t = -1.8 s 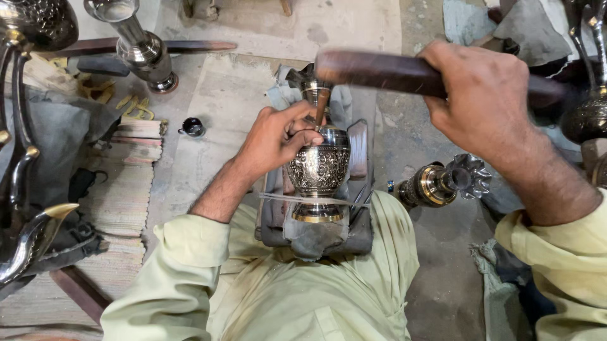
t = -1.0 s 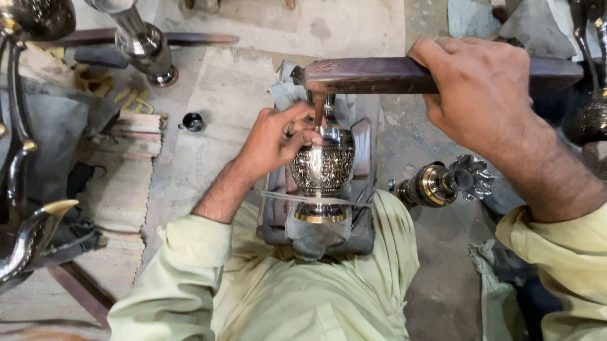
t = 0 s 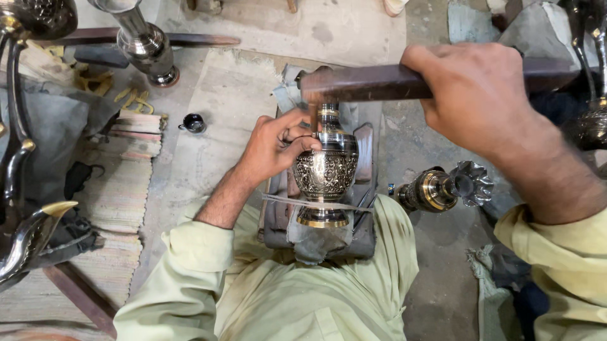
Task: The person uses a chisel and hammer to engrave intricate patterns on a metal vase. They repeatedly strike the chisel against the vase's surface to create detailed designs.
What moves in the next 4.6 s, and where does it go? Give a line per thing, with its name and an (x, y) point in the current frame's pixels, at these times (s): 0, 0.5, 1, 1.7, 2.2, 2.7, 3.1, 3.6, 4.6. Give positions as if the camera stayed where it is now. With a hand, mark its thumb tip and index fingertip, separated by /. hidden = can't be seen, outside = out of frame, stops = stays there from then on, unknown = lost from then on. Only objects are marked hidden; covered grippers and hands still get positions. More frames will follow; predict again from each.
dark wooden striking stick: (438, 81) (431, 69) (408, 57) (430, 59) (404, 53) (389, 49) (376, 43) (394, 97) (356, 196)
small engraving chisel: (314, 121) (310, 121) (306, 122) (301, 119) (298, 123) (295, 123) (288, 125) (237, 128) (318, 181)
left hand: (309, 141)/(317, 123) (304, 140)/(315, 125) (303, 139)/(313, 126) (302, 137)/(306, 127) (296, 139)/(305, 128) (294, 141)/(302, 131) (293, 141)/(298, 131) (264, 139)/(257, 129) (328, 199)/(328, 182)
right hand: (424, 90)/(412, 65) (418, 87)/(407, 56) (413, 80)/(409, 45) (413, 75)/(394, 48) (400, 70)/(383, 40) (387, 68)/(376, 30) (381, 63)/(366, 27) (389, 107)/(379, 86) (345, 222)/(353, 206)

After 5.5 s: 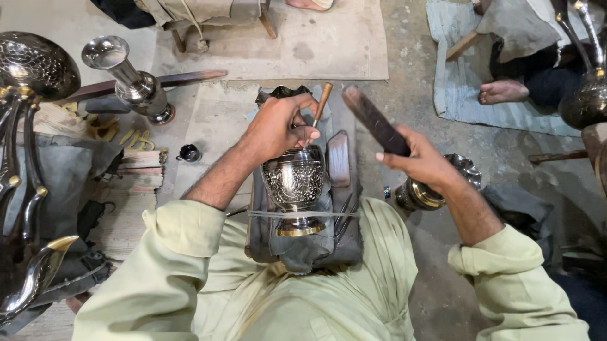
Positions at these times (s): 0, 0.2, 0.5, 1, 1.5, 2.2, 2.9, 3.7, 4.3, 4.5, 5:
dark wooden striking stick: (387, 135) (391, 101) (397, 77) (387, 89) (385, 81) (381, 77) (385, 64) (382, 62) (386, 82) stops
small engraving chisel: (319, 111) (317, 110) (314, 111) (313, 110) (308, 112) (304, 113) (298, 112) (297, 115) (294, 116) stops
left hand: (317, 136)/(316, 115) (315, 136)/(313, 116) (313, 136)/(310, 117) (311, 136)/(309, 117) (306, 134)/(307, 118) (301, 138)/(300, 119) (296, 138)/(299, 121) (295, 142)/(299, 126) (293, 143)/(295, 128) stops
right hand: (378, 156)/(380, 139) (387, 119)/(394, 96) (388, 106)/(397, 83) (388, 107)/(390, 85) (384, 105)/(389, 82) (378, 101)/(384, 80) (378, 97)/(386, 78) (371, 93)/(377, 68) (377, 94)/(377, 74) (374, 94)/(372, 75) (379, 92)/(370, 72)

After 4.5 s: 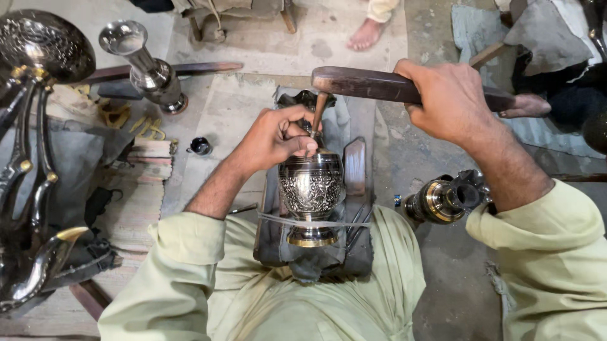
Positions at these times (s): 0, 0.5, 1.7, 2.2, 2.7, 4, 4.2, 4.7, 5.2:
dark wooden striking stick: (413, 90) (412, 88) (398, 75) (389, 71) (386, 67) (429, 96) (426, 113) (423, 102) (428, 112)
small engraving chisel: (317, 117) (314, 118) (303, 120) (298, 125) (295, 125) (334, 134) (333, 135) (330, 137) (327, 135)
left hand: (312, 145)/(317, 129) (309, 145)/(314, 131) (300, 144)/(307, 129) (299, 146)/(304, 132) (297, 147)/(301, 133) (328, 160)/(330, 136) (327, 158)/(329, 135) (325, 159)/(327, 137) (321, 159)/(323, 137)
right hand: (401, 100)/(400, 81) (406, 99)/(399, 78) (391, 86)/(390, 59) (383, 85)/(380, 53) (378, 85)/(373, 58) (419, 114)/(431, 94) (420, 118)/(425, 99) stops

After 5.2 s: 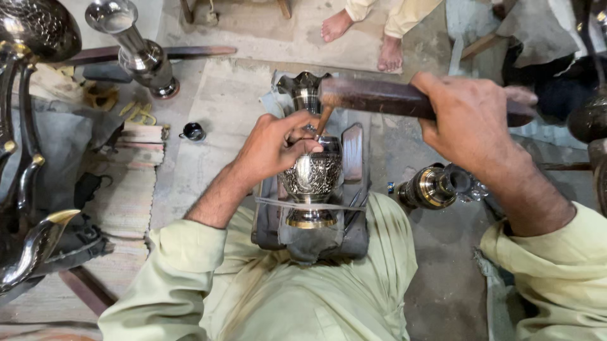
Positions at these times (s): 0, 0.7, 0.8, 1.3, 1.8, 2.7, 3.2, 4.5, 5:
dark wooden striking stick: (427, 102) (419, 93) (421, 97) (423, 91) (409, 81) (418, 81) (403, 75) (382, 57) (388, 92)
small engraving chisel: (322, 123) (316, 127) (315, 127) (312, 126) (310, 126) (303, 125) (297, 128) (285, 126) (257, 128)
left hand: (316, 149)/(319, 125) (311, 148)/(316, 127) (313, 149)/(315, 126) (304, 145)/(312, 124) (297, 148)/(308, 128) (294, 146)/(308, 126) (297, 145)/(303, 131) (293, 143)/(293, 131) (274, 142)/(271, 135)
right hand: (417, 113)/(420, 87) (416, 104)/(420, 83) (411, 105)/(419, 83) (415, 105)/(411, 75) (408, 98)/(406, 68) (406, 98)/(392, 62) (401, 90)/(389, 57) (392, 75)/(376, 46) (386, 116)/(387, 89)

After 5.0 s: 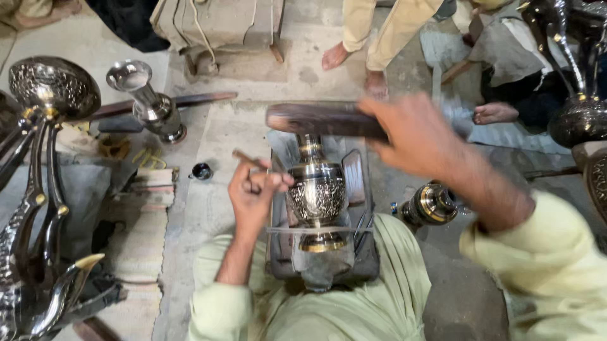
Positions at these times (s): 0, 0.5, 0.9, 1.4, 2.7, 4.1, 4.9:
dark wooden striking stick: (368, 123) (348, 233) (354, 219) (353, 211) (429, 211) (433, 216) (434, 216)
small engraving chisel: (258, 164) (314, 221) outside outside (361, 201) (361, 210) (358, 208)
left hand: (274, 175)/(271, 169) (332, 228)/(326, 218) outside outside (351, 215)/(358, 198) (350, 218)/(358, 204) (336, 221)/(355, 205)
right hand: (369, 144)/(367, 121) (350, 246)/(358, 231) (338, 246)/(349, 231) (345, 238)/(352, 223) (417, 225)/(432, 208) (436, 229)/(445, 209) (445, 229)/(449, 207)

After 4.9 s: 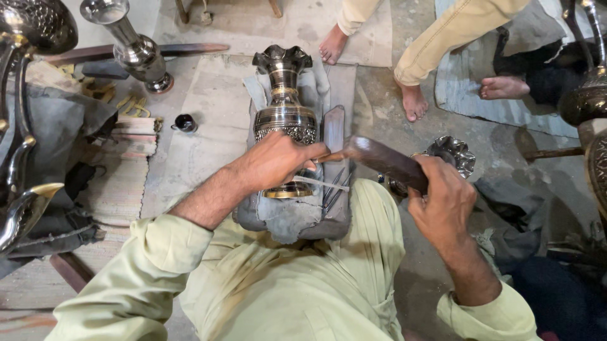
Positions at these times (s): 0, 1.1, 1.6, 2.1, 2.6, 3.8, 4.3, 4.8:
dark wooden striking stick: (403, 170) (409, 165) (404, 154) (415, 145) (395, 154) (404, 154) (400, 151) (420, 147)
small engraving chisel: (324, 158) (323, 159) (312, 159) (314, 155) (313, 151) (303, 157) (303, 159) (296, 163)
left hand: (300, 170)/(320, 154) (300, 170)/(315, 155) (292, 167)/(305, 158) (289, 167)/(304, 156) (300, 162)/(307, 149) (284, 165)/(302, 151) (285, 166)/(299, 153) (285, 166)/(291, 157)
right hand: (414, 186)/(418, 161) (409, 175)/(416, 154) (409, 166)/(410, 143) (404, 154)/(419, 131) (382, 165)/(401, 140) (408, 168)/(400, 136) (408, 167)/(402, 130) (413, 162)/(392, 127)

